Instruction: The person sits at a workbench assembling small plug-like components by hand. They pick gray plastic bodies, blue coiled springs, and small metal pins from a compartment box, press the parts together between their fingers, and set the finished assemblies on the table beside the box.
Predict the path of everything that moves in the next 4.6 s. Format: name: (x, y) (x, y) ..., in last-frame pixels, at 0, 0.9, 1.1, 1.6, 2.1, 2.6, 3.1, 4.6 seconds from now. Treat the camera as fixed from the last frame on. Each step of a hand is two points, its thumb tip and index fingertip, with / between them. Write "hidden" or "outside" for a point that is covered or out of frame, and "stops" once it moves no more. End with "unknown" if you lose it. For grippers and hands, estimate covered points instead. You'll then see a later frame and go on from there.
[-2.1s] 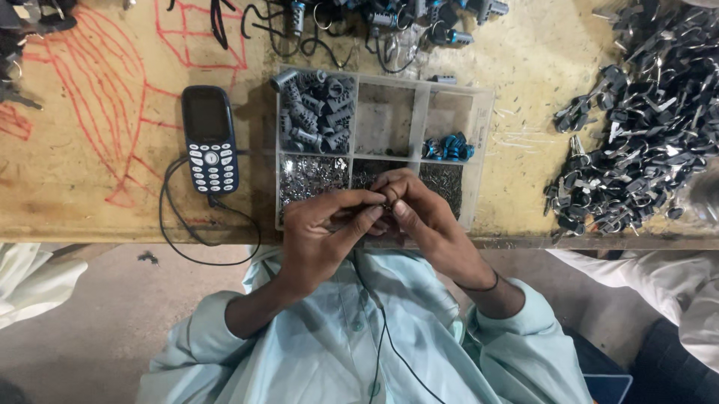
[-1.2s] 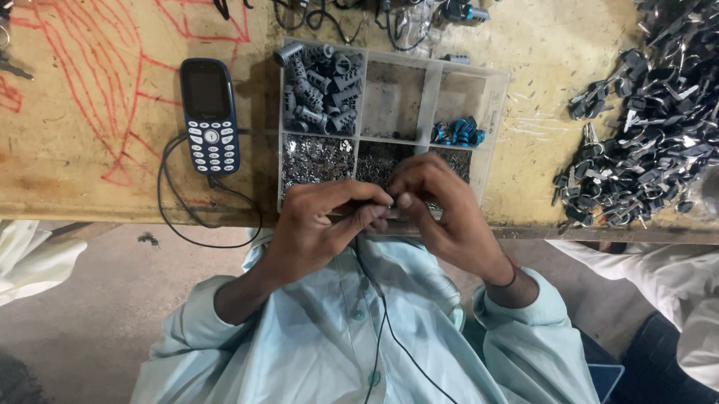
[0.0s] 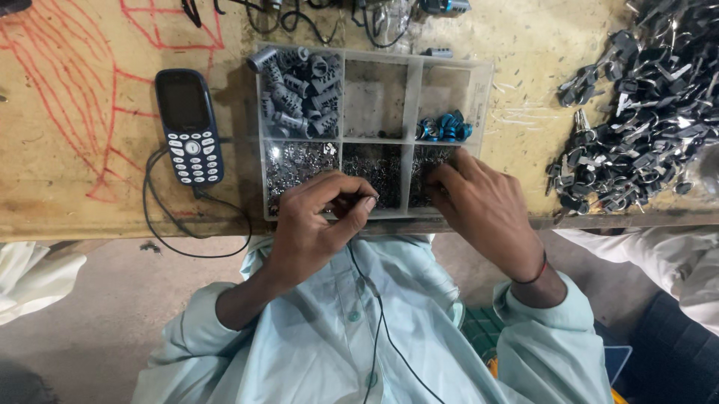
gray lock cylinder body: (262, 57) (262, 57) (262, 57) (262, 57) (262, 57) (262, 57) (262, 57) (393, 228)
left hand: (369, 201)/(370, 192) (380, 212)/(380, 203) (379, 230)/(382, 222) (377, 239)/(382, 233) (372, 244)/(377, 242) (373, 236)/(376, 224) (368, 216)/(368, 212) (380, 234)/(381, 216)
right hand: (432, 191)/(438, 180) (429, 219)/(428, 205) (392, 242)/(398, 227) (395, 247)/(401, 238) (387, 248)/(399, 236) (398, 226)/(396, 223) (324, 69)/(322, 36) (401, 227)/(397, 200)

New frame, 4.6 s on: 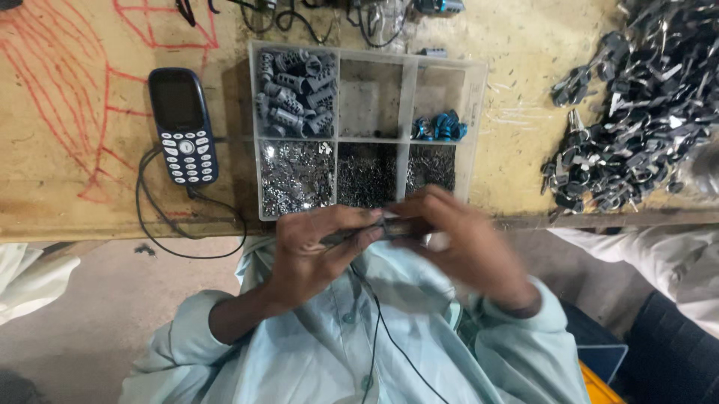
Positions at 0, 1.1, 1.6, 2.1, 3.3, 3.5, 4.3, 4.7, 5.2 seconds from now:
gray lock cylinder body: (389, 228) (371, 206) hidden hidden hidden (370, 244) hidden hidden (388, 202)
blue metal cap: hidden hidden hidden (437, 171) (393, 250) (384, 239) (392, 226) (395, 212) (398, 196)
black-headed keys on a ring: (571, 85) (571, 85) (571, 85) (571, 85) (571, 85) (571, 85) (437, 225) (425, 204) (411, 177)
left hand: (376, 234)/(376, 216) (371, 209)/(374, 201) (379, 215)/(383, 210) (372, 225)/(381, 217) (365, 261)/(381, 238) (383, 241)/(380, 223) (369, 230)/(390, 201) (381, 241)/(394, 214) (397, 220)/(392, 185)
right hand: (396, 227)/(393, 200) (437, 182)/(447, 174) (455, 118)/(445, 105) (439, 185)/(439, 163) (384, 263)/(383, 234) (521, 151)/(513, 137) (432, 224)/(427, 201) (410, 230)/(398, 189) (397, 217)/(414, 191)

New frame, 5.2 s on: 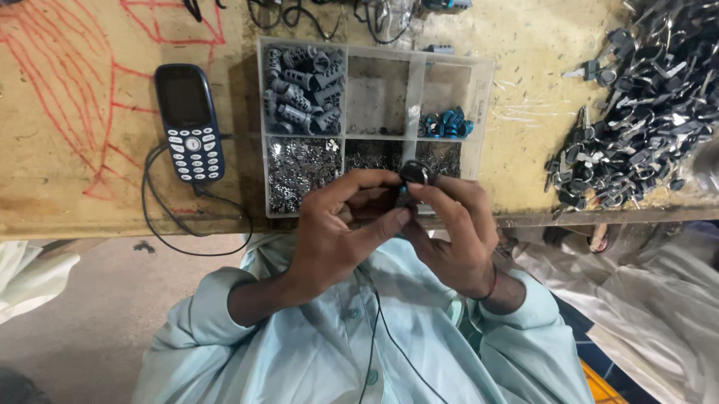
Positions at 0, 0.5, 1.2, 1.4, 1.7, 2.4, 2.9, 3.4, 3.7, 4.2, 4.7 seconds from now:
gray lock cylinder body: (392, 199) (390, 202) (391, 196) (381, 201) (383, 208) (443, 175) (491, 148) stops
blue metal cap: (402, 193) (397, 194) (395, 187) (392, 197) (394, 203) (456, 176) (498, 158) stops
black-headed keys on a ring: (416, 174) (400, 173) (397, 167) (408, 191) (409, 207) (526, 141) (513, 164) stops
left hand: (402, 217)/(397, 182) (396, 206)/(386, 188) (388, 204)/(387, 175) (385, 212)/(378, 187) (384, 214)/(392, 191) (347, 201)/(343, 187) (319, 197)/(313, 191) (370, 201)/(372, 189) (384, 210)/(391, 194) (384, 211)/(391, 196) (377, 214)/(376, 205)
right hand: (401, 214)/(419, 188) (407, 198)/(417, 185) (376, 211)/(404, 148) (390, 215)/(411, 165) (396, 237)/(411, 177) (525, 171)/(554, 134) (379, 192)/(381, 181) (397, 195)/(390, 195) (406, 200)/(394, 201) (407, 204)/(396, 202) (405, 203)/(407, 183)

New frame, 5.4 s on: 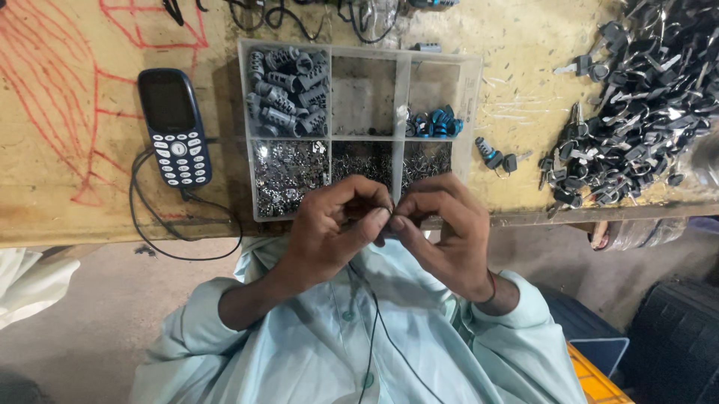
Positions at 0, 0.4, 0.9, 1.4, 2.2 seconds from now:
left hand: (384, 216)/(387, 209) (383, 229)/(385, 221) (367, 242)/(371, 234) (356, 215)/(362, 209) (370, 213)/(359, 212)
right hand: (398, 220)/(406, 209) (400, 233)/(402, 224) (390, 232)/(390, 214) (323, 99)/(319, 82) (402, 213)/(375, 197)

